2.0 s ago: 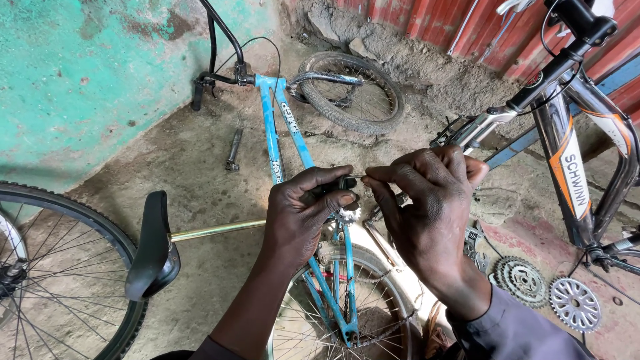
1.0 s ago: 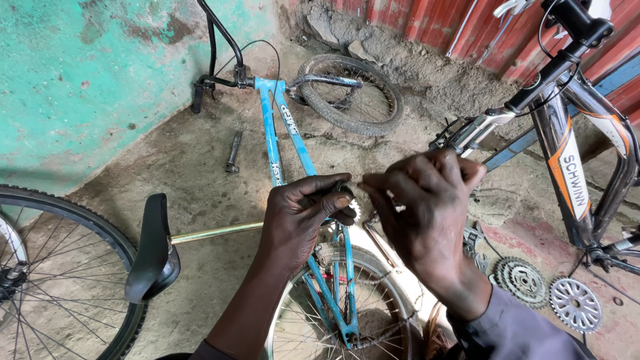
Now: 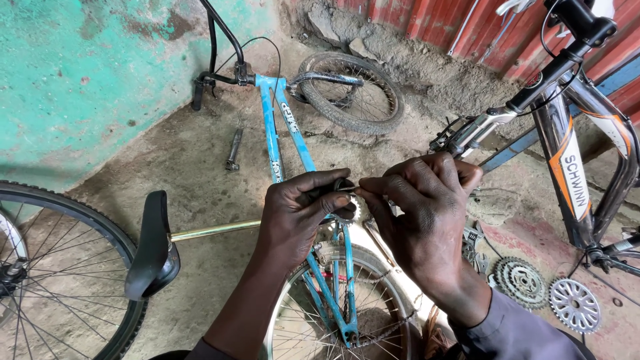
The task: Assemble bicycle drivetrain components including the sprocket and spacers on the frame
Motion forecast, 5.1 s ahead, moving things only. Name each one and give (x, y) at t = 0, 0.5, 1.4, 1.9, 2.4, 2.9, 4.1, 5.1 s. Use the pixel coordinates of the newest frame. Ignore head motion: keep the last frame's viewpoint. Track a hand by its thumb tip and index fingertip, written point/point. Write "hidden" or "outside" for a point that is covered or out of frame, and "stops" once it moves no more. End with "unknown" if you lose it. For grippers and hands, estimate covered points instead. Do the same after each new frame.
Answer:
right hand: (360, 195)/(362, 185) (359, 180)/(371, 174) (369, 184)/(376, 180) (363, 188)/(373, 184) (359, 183)/(371, 181) (362, 189)/(369, 181) (360, 191)/(368, 181) (356, 188)/(368, 184)

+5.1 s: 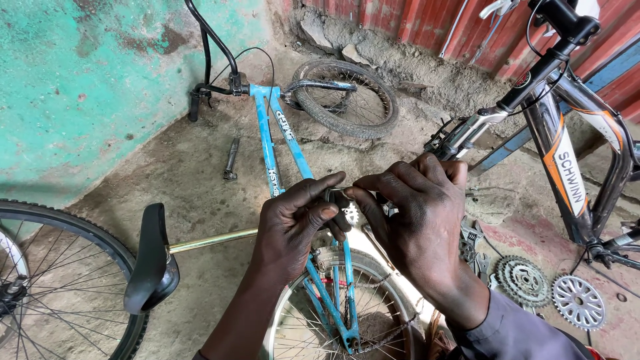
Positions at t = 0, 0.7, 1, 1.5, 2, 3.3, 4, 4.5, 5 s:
small black cylindrical hub part: (335, 201) (321, 206) (328, 210) (326, 211) (320, 199) (317, 206) (323, 208) (336, 200) (340, 203)
thin metal spoke pick: (342, 189) (348, 195) (347, 192) (349, 196) (355, 187) (348, 186) (350, 189) (349, 188) (347, 198)
left hand: (337, 211)/(342, 176) (301, 200)/(340, 188) (318, 204)/(342, 198) (328, 197)/(343, 191) (332, 205)/(330, 187) (336, 200)/(337, 177) (334, 202)/(341, 176) (338, 204)/(340, 171) (328, 209)/(340, 175)
right hand: (349, 191)/(361, 187) (352, 201)/(359, 189) (351, 196)/(357, 185) (357, 200)/(363, 188) (361, 191)/(372, 185) (358, 195)/(363, 188) (350, 194)/(358, 208) (321, 216)/(349, 209) (323, 221)/(348, 205)

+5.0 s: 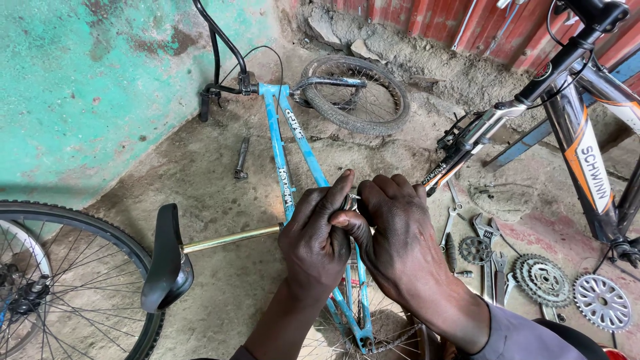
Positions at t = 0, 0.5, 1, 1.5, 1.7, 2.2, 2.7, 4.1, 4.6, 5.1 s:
small black cylindrical hub part: (348, 203) hidden hidden hidden (345, 193) (344, 196) (343, 194) (349, 199) (325, 195) (316, 189)
thin metal spoke pick: (355, 197) (348, 203) (357, 188) (359, 182) (357, 186) (351, 194) (345, 197) (360, 185) (376, 186) (339, 194)
left hand: (336, 209)/(348, 174) (344, 208)/(352, 172) (347, 207)/(356, 175) (349, 190)/(355, 171) (346, 194)/(353, 170) (353, 199)/(351, 176) (347, 201)/(351, 171) (357, 200)/(364, 172) (324, 189)/(340, 170) (310, 180)/(328, 162)
right hand: (331, 221)/(357, 204) (329, 216)/(351, 208) (340, 201)/(360, 203) (352, 186)/(363, 206) (336, 198)/(359, 216) (331, 207)/(347, 214) (328, 207)/(352, 206) (362, 193)/(367, 187) (384, 192)/(365, 173) (368, 227)/(349, 193)

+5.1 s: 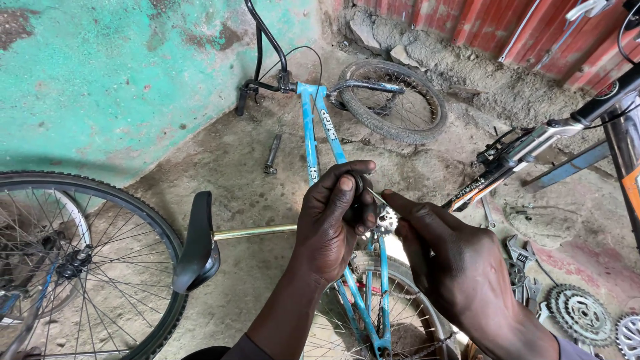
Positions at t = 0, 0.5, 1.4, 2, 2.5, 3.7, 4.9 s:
thin metal spoke pick: (378, 197) (380, 198) (382, 206) (385, 211) (384, 212) (380, 208) (377, 212)
left hand: (351, 181)/(369, 165) (357, 183)/(375, 170) (364, 192)/(375, 183) (364, 193)/(376, 184) (362, 191)/(374, 180) (356, 187)/(375, 186) (341, 186)/(391, 179)
right hand: (406, 233)/(389, 197) (409, 233)/(393, 194) (408, 240)/(382, 216) (404, 237)/(383, 223) (405, 241)/(383, 227) (416, 261)/(398, 223) (399, 242)/(397, 232)

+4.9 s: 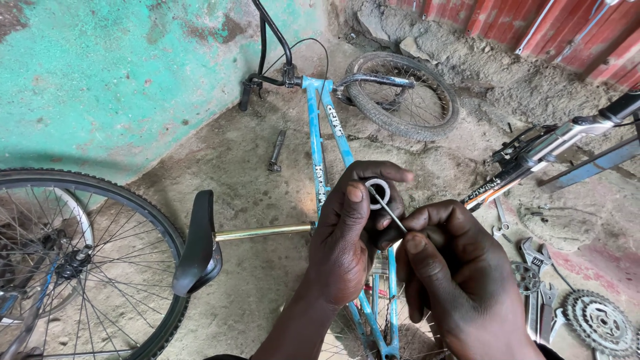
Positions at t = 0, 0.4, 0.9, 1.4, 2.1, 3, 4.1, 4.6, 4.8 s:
small black cylindrical hub part: (376, 195) (368, 189) (373, 184) (369, 188) (373, 187) (359, 178) (352, 169) (353, 168) (357, 170)
thin metal spoke pick: (390, 212) (404, 198) (409, 197) (392, 196) (391, 192) hidden (359, 170) (363, 169) (366, 171)
left hand: (353, 185)/(406, 178) (338, 178)/(396, 179) (360, 173)/(403, 157) (366, 179)/(382, 182) (368, 177)/(384, 186) (351, 165)/(363, 167) (347, 167)/(346, 154) (349, 167)/(348, 153) (356, 170)/(356, 152)
right hand: (413, 243)/(410, 233) (423, 228)/(411, 235) (437, 217)/(416, 231) (428, 238)/(409, 207) (424, 238)/(404, 204) (437, 200)/(424, 173) (395, 200)/(372, 171) (396, 202)/(375, 171) (401, 205)/(378, 170)

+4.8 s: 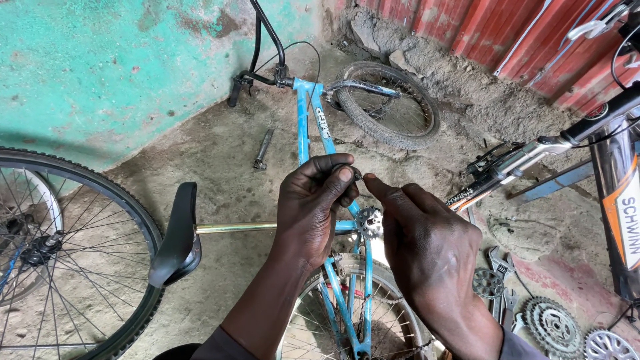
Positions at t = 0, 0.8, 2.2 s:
small black cylindrical hub part: (350, 177) (352, 183) (365, 188)
thin metal spoke pick: (360, 178) (370, 185) (375, 186)
left hand: (350, 177)/(350, 159) (356, 186)/(348, 169) (362, 193)/(355, 180)
right hand: (391, 213)/(371, 178) (391, 200)/(382, 187) (381, 191)/(385, 200)

